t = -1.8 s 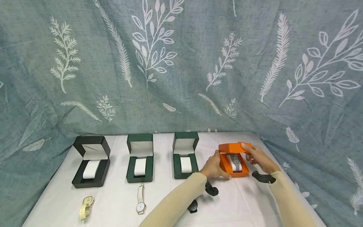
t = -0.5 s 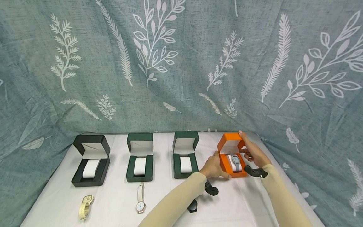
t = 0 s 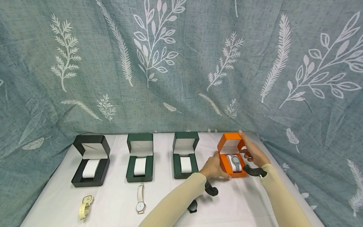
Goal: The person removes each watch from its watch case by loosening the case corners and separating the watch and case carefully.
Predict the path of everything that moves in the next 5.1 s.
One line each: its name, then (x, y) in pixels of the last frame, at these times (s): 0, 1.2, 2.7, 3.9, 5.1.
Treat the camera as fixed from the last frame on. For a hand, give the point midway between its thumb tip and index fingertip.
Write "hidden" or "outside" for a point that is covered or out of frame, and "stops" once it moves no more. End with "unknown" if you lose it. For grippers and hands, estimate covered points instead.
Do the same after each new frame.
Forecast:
left hand: (227, 162) (228, 162) (228, 162) (234, 161) (234, 164)
right hand: (241, 138) (245, 155) (243, 161) stops

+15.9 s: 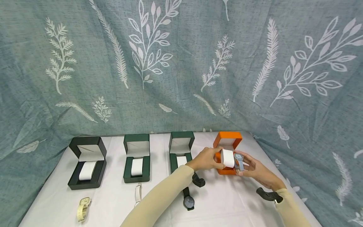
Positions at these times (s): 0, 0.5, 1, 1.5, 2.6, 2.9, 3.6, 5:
light blue watch: (239, 160) (240, 166) (240, 172) (239, 178) (236, 187) stops
right hand: (240, 160) (241, 166) (241, 172) (241, 176) (240, 182) (240, 182) (241, 180) (239, 179)

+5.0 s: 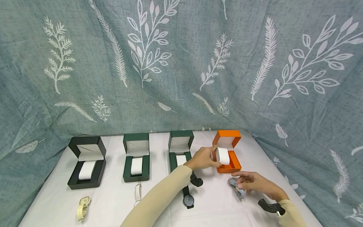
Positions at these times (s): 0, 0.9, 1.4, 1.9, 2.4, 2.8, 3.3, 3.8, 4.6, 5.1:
light blue watch: (235, 185) (236, 190) (237, 175) (238, 186) (237, 191) stops
right hand: (238, 177) (238, 184) (240, 172) (241, 182) (241, 188) (241, 184) (241, 178) (244, 167) (241, 159) (239, 158)

